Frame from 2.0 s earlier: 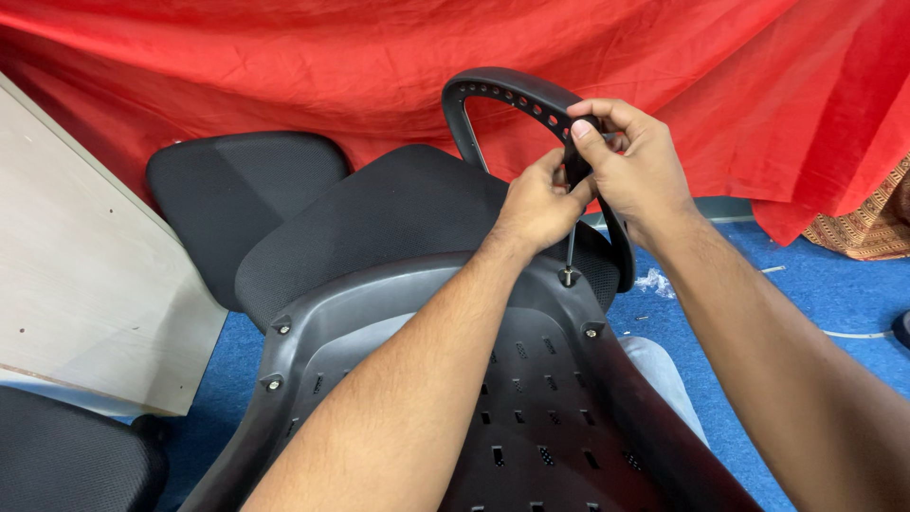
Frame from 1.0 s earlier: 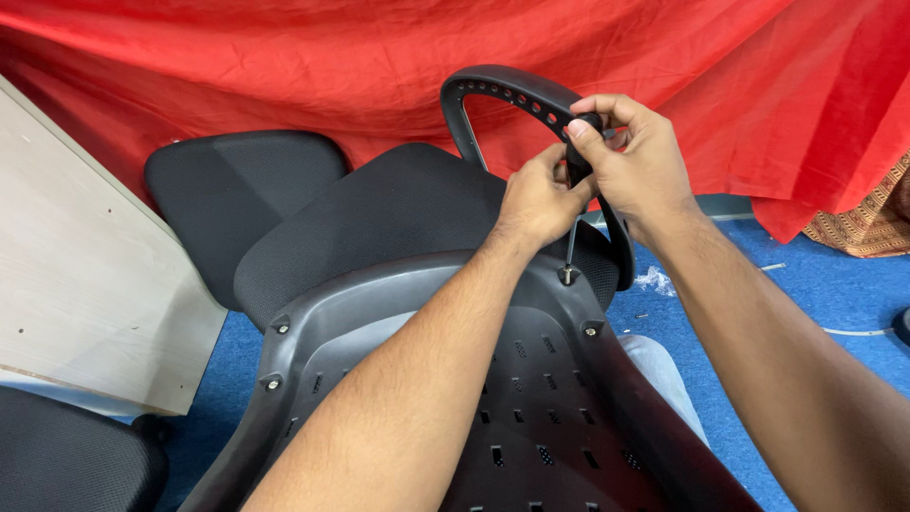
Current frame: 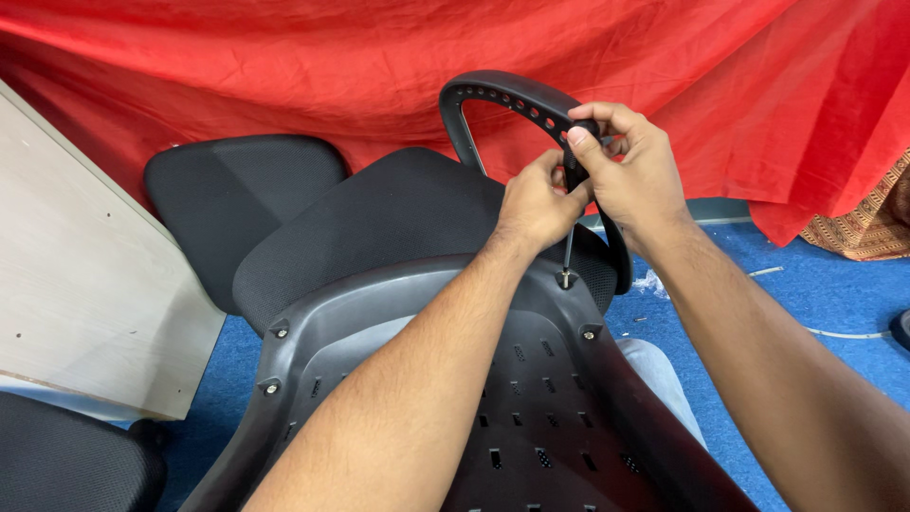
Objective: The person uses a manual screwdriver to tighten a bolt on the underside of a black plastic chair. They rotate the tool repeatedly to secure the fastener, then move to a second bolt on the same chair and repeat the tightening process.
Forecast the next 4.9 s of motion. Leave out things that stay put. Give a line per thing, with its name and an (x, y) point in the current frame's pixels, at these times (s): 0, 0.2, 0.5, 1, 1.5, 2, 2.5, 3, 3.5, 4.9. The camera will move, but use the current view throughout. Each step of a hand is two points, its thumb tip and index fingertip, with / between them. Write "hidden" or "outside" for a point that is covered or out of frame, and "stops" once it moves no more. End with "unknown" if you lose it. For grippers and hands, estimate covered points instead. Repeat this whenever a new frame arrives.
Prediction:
right hand: (574, 140)/(570, 122) (579, 129)/(568, 112) (592, 128)/(580, 114) (582, 133)/(577, 116) (576, 126)/(579, 108) (584, 134)/(577, 116) (574, 132)/(575, 111) (573, 138)/(567, 107) (579, 140)/(582, 112) (579, 132)/(569, 109)

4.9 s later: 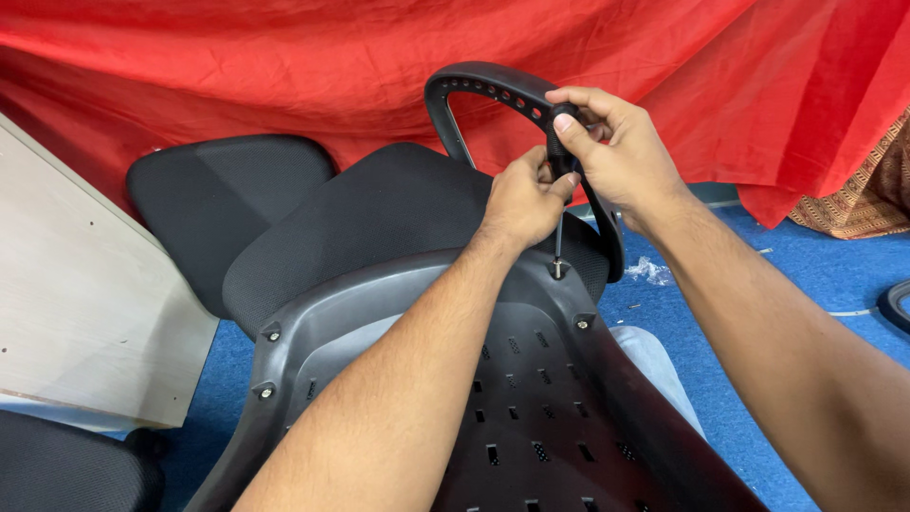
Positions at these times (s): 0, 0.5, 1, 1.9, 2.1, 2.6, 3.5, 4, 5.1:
black-handled screwdriver: (562, 171) (562, 170) (562, 169) (559, 169) (555, 168) (554, 169) (555, 168) (550, 171) (539, 168)
left hand: (579, 179)/(565, 169) (589, 176)/(553, 174) (578, 179)/(562, 171) (573, 184)/(560, 175) (577, 184)/(553, 181) (573, 180)/(559, 175) (577, 174)/(565, 160) (572, 183)/(546, 182) (561, 177)/(539, 167)
right hand: (559, 124)/(548, 101) (553, 124)/(550, 102) (557, 118)/(545, 95) (551, 125)/(542, 96) (553, 119)/(544, 99) (545, 129)/(536, 110) (545, 124)/(536, 103) (540, 125)/(531, 108) (561, 125)/(561, 99)

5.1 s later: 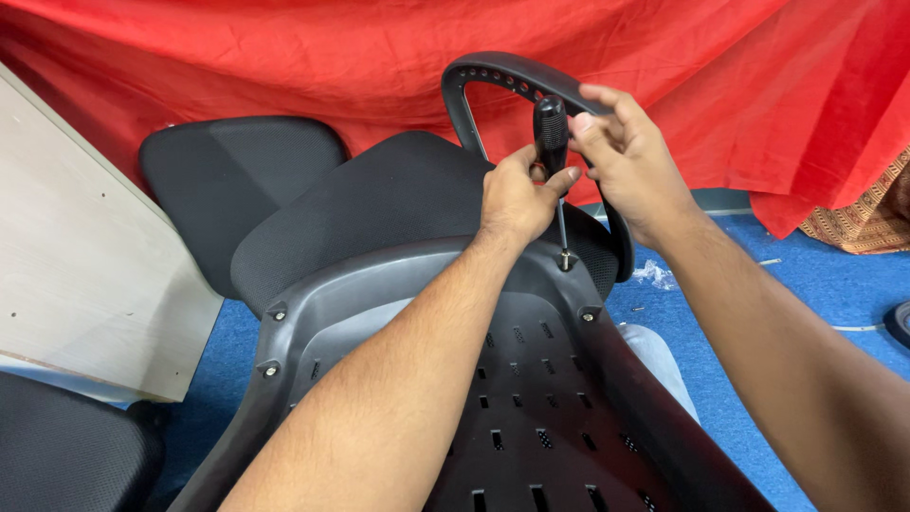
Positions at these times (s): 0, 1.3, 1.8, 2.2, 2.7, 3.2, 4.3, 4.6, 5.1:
black-handled screwdriver: (555, 165) (538, 177) (534, 158) (552, 160) (556, 158) stops
left hand: (577, 176)/(555, 164) (559, 183)/(541, 185) (556, 160)/(534, 147) (576, 165)/(553, 150) (580, 165)/(558, 157) (580, 162)/(553, 154) (573, 159)/(550, 152) (584, 164)/(551, 163) (574, 164)/(567, 165)
right hand: (582, 122)/(582, 96) (561, 256)/(559, 249) (576, 255)/(569, 229) (580, 258)/(564, 231) (570, 263)/(561, 241) (553, 244)/(560, 227) (577, 163)/(574, 145) (555, 127)/(563, 86) (557, 130)/(561, 91)

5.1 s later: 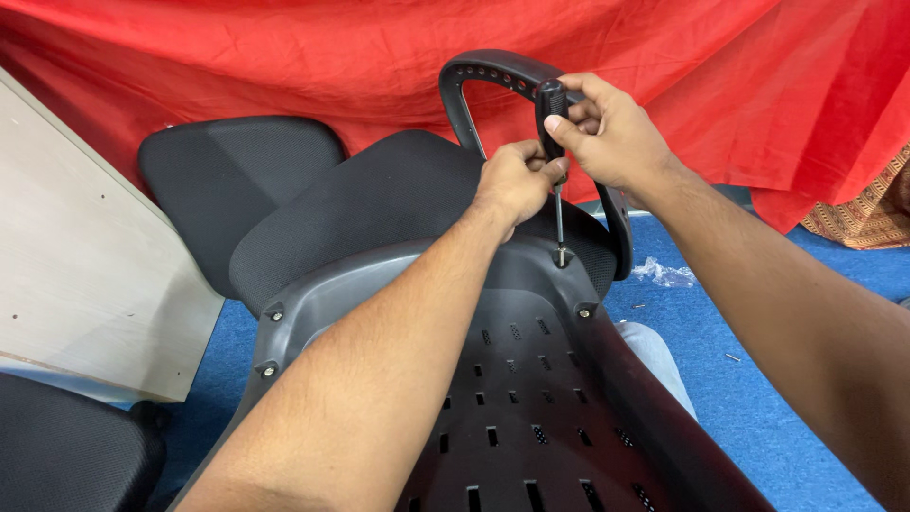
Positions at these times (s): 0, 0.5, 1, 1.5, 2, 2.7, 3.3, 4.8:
left hand: (569, 162)/(563, 163) (578, 168)/(547, 171) (575, 162)/(554, 162) (572, 158)/(554, 161) (577, 158)/(548, 163) (577, 163)/(559, 163) (580, 156)/(571, 160) (585, 166)/(566, 164)
right hand: (552, 128)/(556, 89) (541, 112)/(552, 75) (543, 98)/(549, 76) (548, 99)/(542, 78) (539, 100)/(535, 83) (555, 95)/(538, 76) (556, 89)/(544, 72) (566, 93)/(550, 77)

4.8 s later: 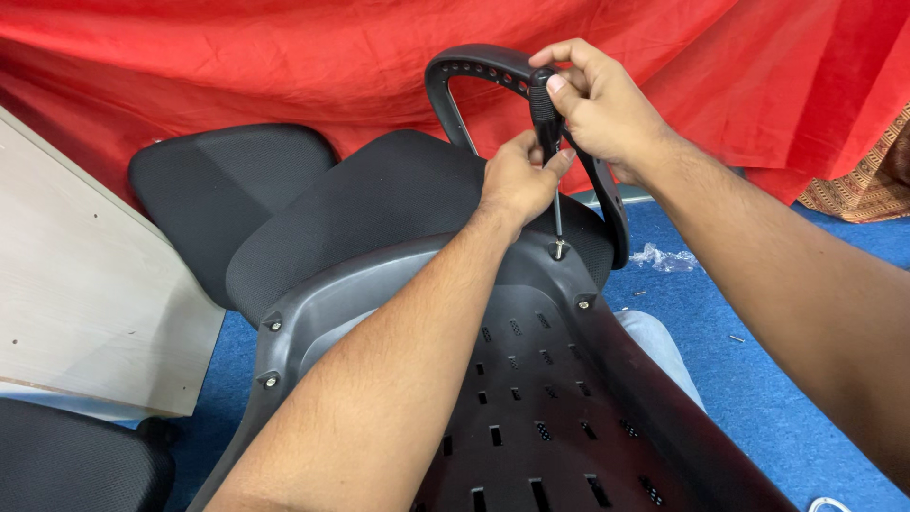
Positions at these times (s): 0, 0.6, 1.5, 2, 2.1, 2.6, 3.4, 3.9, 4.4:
black-handled screwdriver: (549, 141) (553, 141) (530, 148) (511, 147) (504, 144) (520, 164) (571, 178) (545, 184) (404, 234)
silver bolt: (559, 249) (561, 250) (553, 249) (550, 242) (548, 250) (539, 296) (542, 313) stops
left hand: (574, 156)/(556, 155) (581, 159)/(552, 162) (552, 155)/(532, 157) (533, 154)/(516, 161) (524, 150)/(512, 155) (540, 176)/(522, 178) (590, 186)/(568, 176) (556, 188)/(537, 177) (412, 243)/(405, 239)
right hand: (551, 82)/(534, 67) (544, 87)/(534, 72) (579, 202)/(565, 189) (544, 251)/(550, 243) (540, 249)/(548, 234) (530, 284)/(537, 285) (577, 249)/(569, 246) (535, 238)/(532, 240) (387, 275)/(388, 261)

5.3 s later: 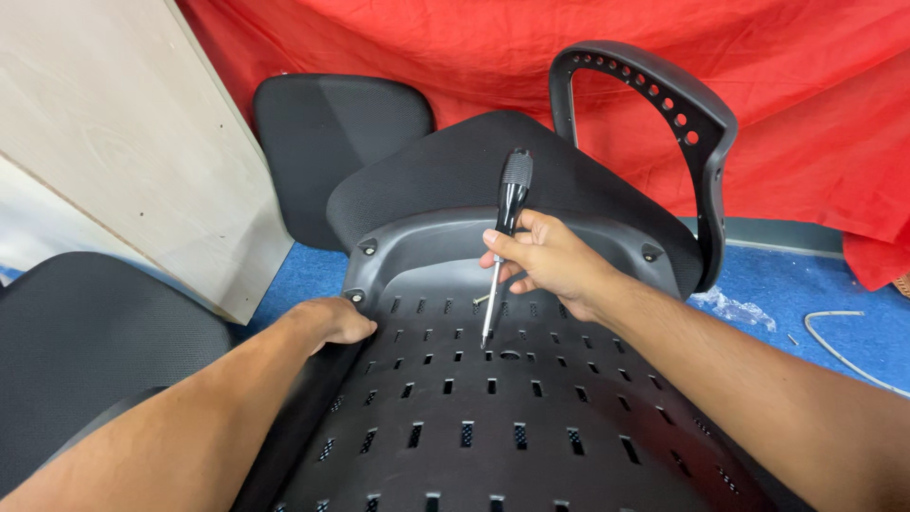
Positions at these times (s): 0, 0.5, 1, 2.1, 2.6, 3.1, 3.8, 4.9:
black-handled screwdriver: (506, 225) (507, 225) (497, 208) (412, 226) (407, 229) (404, 229) (400, 225) (407, 222)
black slotted plastic chair backrest: (505, 381) (537, 378) (567, 377) (548, 391) stops
left hand: (373, 325)/(351, 320) (396, 323)/(363, 315) (416, 332)/(381, 335) (408, 340)/(369, 293) (407, 342)/(372, 297) (406, 342)/(370, 296) (372, 269)/(380, 219) (420, 182)/(422, 157)
right hand: (486, 234)/(489, 242) (488, 240)/(493, 241) (480, 223)/(484, 225) (397, 243)/(406, 239) (391, 245)/(401, 242) (388, 247)/(394, 244) (386, 246)/(390, 241) (397, 222)/(410, 224)

